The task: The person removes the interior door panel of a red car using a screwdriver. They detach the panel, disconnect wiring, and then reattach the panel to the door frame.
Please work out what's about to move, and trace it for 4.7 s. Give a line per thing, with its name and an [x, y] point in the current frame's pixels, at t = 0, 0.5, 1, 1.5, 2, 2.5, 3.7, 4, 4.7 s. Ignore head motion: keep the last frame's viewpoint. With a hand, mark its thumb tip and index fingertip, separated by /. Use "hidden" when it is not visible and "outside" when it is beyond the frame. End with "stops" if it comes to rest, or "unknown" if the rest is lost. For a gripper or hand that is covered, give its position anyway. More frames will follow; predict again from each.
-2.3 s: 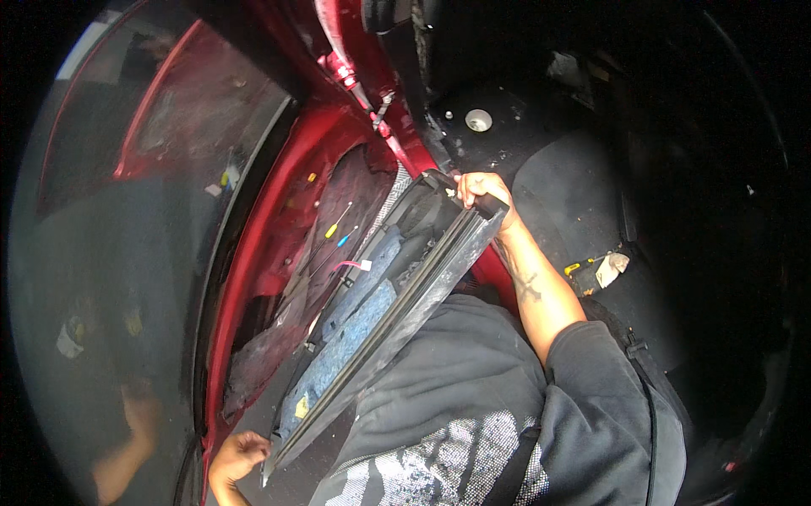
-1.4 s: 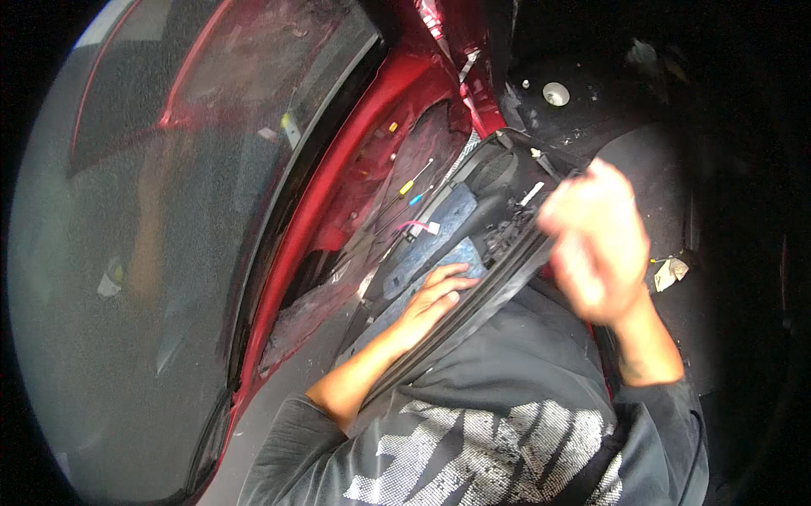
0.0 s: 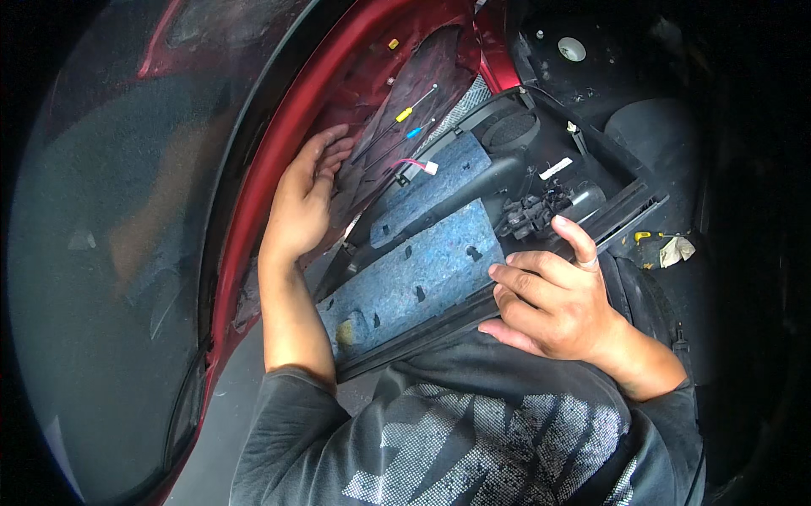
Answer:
black interior door panel: [469, 234] [467, 226] [468, 221] [469, 219] [471, 215] [484, 219] [496, 205] [502, 200] [492, 203]
yellow-tipped door cable: [403, 115] [403, 115] [403, 115] [403, 115] [412, 137] [374, 215] [388, 206] [395, 209] [393, 223]
left hand: [331, 167]/[343, 127] [442, 226]/[448, 205] [407, 192]/[402, 145] [408, 169]/[408, 150] [436, 138]/[433, 127] [494, 182]/[489, 179] [505, 209]/[506, 198] [504, 219]/[512, 204] [505, 244]/[536, 209]
right hand: [491, 324]/[511, 306] [492, 322]/[510, 304] [496, 321]/[508, 295] [506, 307]/[513, 298] [510, 299]/[514, 299] [509, 300]/[513, 303] [513, 306]/[514, 313] [506, 311]/[507, 314] [509, 303]/[514, 305]

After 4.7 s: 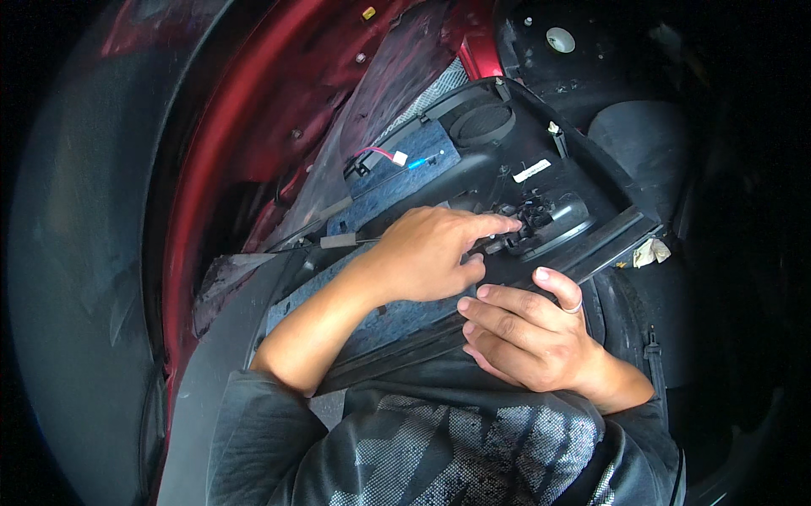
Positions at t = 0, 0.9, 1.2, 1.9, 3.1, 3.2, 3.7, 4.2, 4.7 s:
black interior door panel: [463, 221] [463, 219] [463, 215] [469, 218] [470, 229] stops
yellow-tipped door cable: [348, 240] [357, 248] [357, 249] [353, 245] [366, 236] [367, 235] [374, 225] stops
left hand: [475, 262]/[513, 225] [483, 264]/[512, 220] [483, 263]/[508, 226] [479, 246]/[500, 213] [483, 232]/[499, 220] [479, 236]/[504, 225] [478, 246]/[508, 230] [483, 246]/[505, 235] [487, 241]/[508, 225]
right hand: [476, 336]/[481, 339] [482, 334]/[484, 337] [481, 333]/[484, 337] [481, 330]/[486, 335] [653, 206]/[634, 217] [653, 205]/[636, 217] [655, 202]/[639, 215] stops

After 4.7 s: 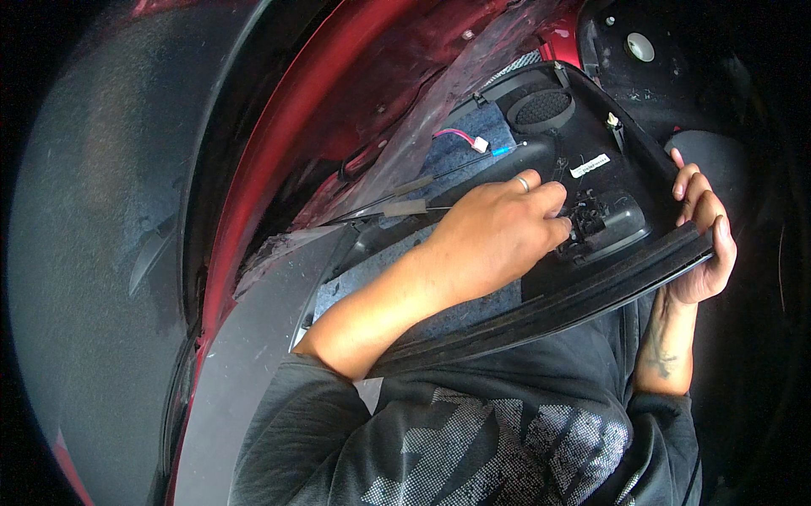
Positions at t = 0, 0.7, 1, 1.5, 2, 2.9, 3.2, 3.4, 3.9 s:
black interior door panel: [522, 228] [523, 227] [523, 227] [522, 224] [521, 222] [528, 213] [529, 208] [540, 204] [550, 182]
yellow-tipped door cable: [414, 207] [409, 207] [409, 208] [404, 197] [407, 201] [402, 185] [399, 183] [400, 189] [399, 170]
left hand: [537, 237]/[562, 224] [537, 229]/[561, 223] [534, 231]/[564, 227] [538, 226]/[551, 223] [543, 226]/[568, 224] [534, 220]/[543, 223] [543, 221]/[547, 213] [542, 215]/[549, 216] [530, 207]/[533, 207]
right hand: [721, 226]/[699, 238] [721, 216]/[700, 233] [721, 213]/[699, 234] [720, 218]/[701, 233] [719, 224]/[698, 237] [712, 225]/[694, 235] [710, 230]/[689, 236] [708, 234]/[685, 240] [671, 253]/[668, 254]

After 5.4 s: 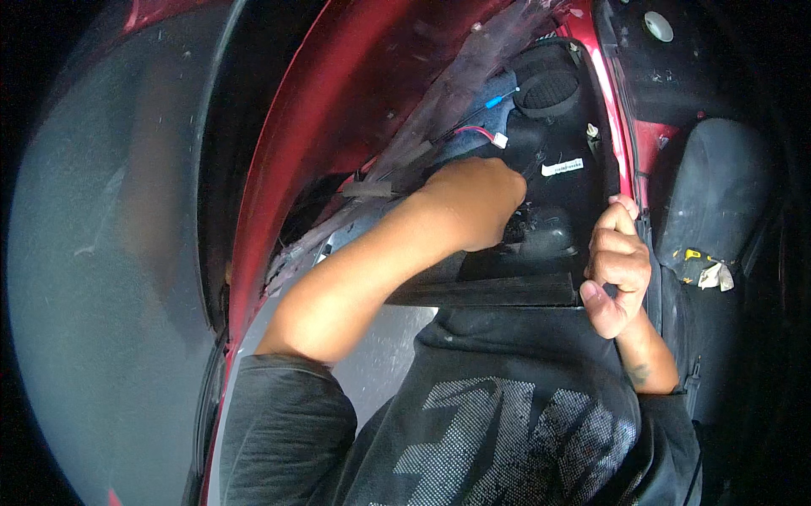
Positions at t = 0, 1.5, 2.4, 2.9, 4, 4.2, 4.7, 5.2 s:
black interior door panel: [501, 196] [466, 201] [482, 196] [494, 206] [499, 204] [503, 204] [504, 205] [494, 203]
yellow-tipped door cable: [378, 190] [489, 232] [481, 229] stops
blue-tipped door cable: [493, 101] [493, 101] [469, 141] [489, 193] [498, 201] [497, 198] [492, 193] [479, 197]
left hand: [487, 219]/[494, 211] [477, 236]/[484, 232] [476, 150]/[479, 130] [496, 201]/[499, 198] [490, 200]/[505, 199] [485, 207]/[505, 203] [492, 199]/[506, 193] [474, 204]/[483, 188]
right hand: [580, 296]/[606, 289] [627, 243]/[626, 255] [615, 250]/[625, 255] [610, 244]/[626, 250] [603, 242]/[618, 246] stops

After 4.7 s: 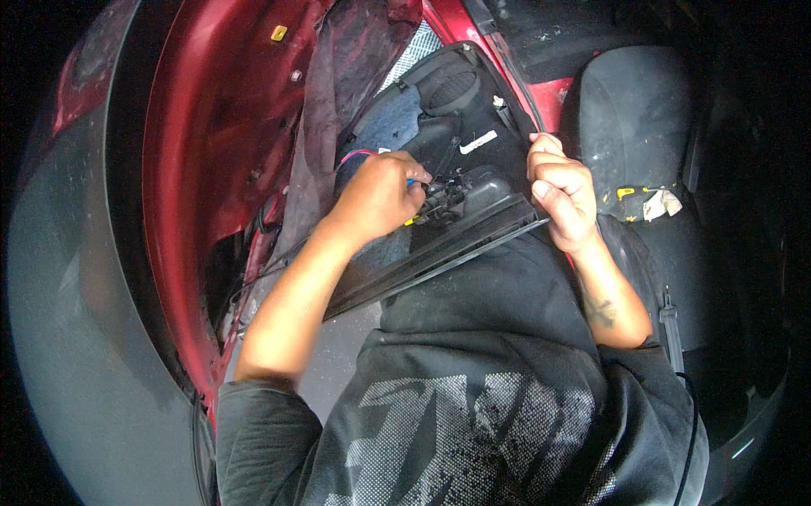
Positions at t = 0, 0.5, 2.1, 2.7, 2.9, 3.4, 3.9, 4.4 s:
black interior door panel: [424, 190] [415, 191] [391, 206] [359, 250] [343, 255] [323, 275] [296, 268] [305, 275]
blue-tipped door cable: [412, 182] [400, 190] [402, 204] [391, 229] [391, 229] hidden hidden hidden
translucent plastic door liner: [317, 133] [317, 133] [317, 133] [317, 133] [317, 133] [317, 133] [301, 170] [312, 163]
left hand: [414, 190]/[426, 180] [398, 198]/[403, 181] [395, 214]/[397, 197] [273, 321]/[265, 326] [265, 318]/[260, 326] [266, 320]/[254, 325] [249, 300]/[235, 306] [257, 314]/[251, 314]
right hand: [527, 194]/[550, 198] [531, 196]/[549, 198] [551, 182]/[552, 199] [540, 164]/[558, 172] [530, 142]/[535, 147] [458, 133]/[458, 73] [363, 221]/[314, 176] [366, 273]/[372, 256]

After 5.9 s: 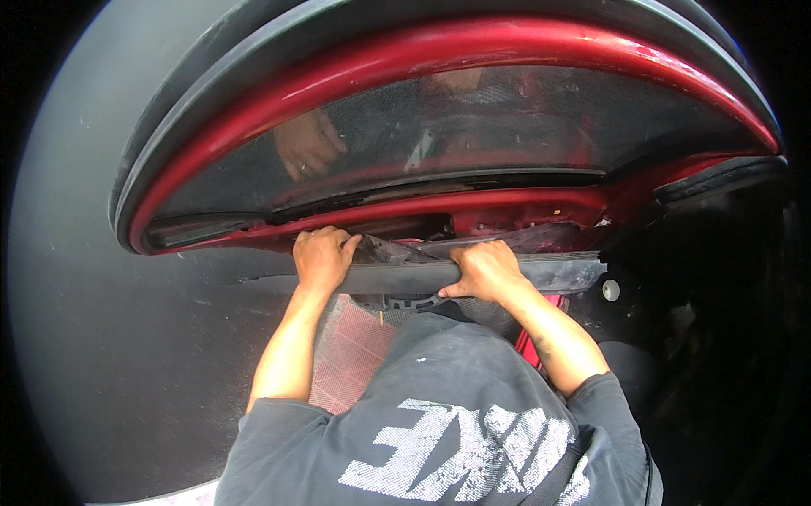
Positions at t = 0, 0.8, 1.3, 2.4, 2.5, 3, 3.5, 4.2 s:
black interior door panel: [424, 278] [437, 279] [433, 276] [429, 275] [428, 275] [419, 279] [393, 282] [368, 283]
translucent plastic door liner: [424, 248] [461, 243] [457, 240] [450, 243] [449, 242] [447, 235] hidden hidden
left hand: [356, 239]/[343, 241] [349, 226]/[325, 241] [340, 225]/[323, 238] [396, 227]/[402, 240] [397, 224]/[404, 234] [421, 248]/[423, 219] [272, 309]/[259, 304] [221, 272]/[228, 274]

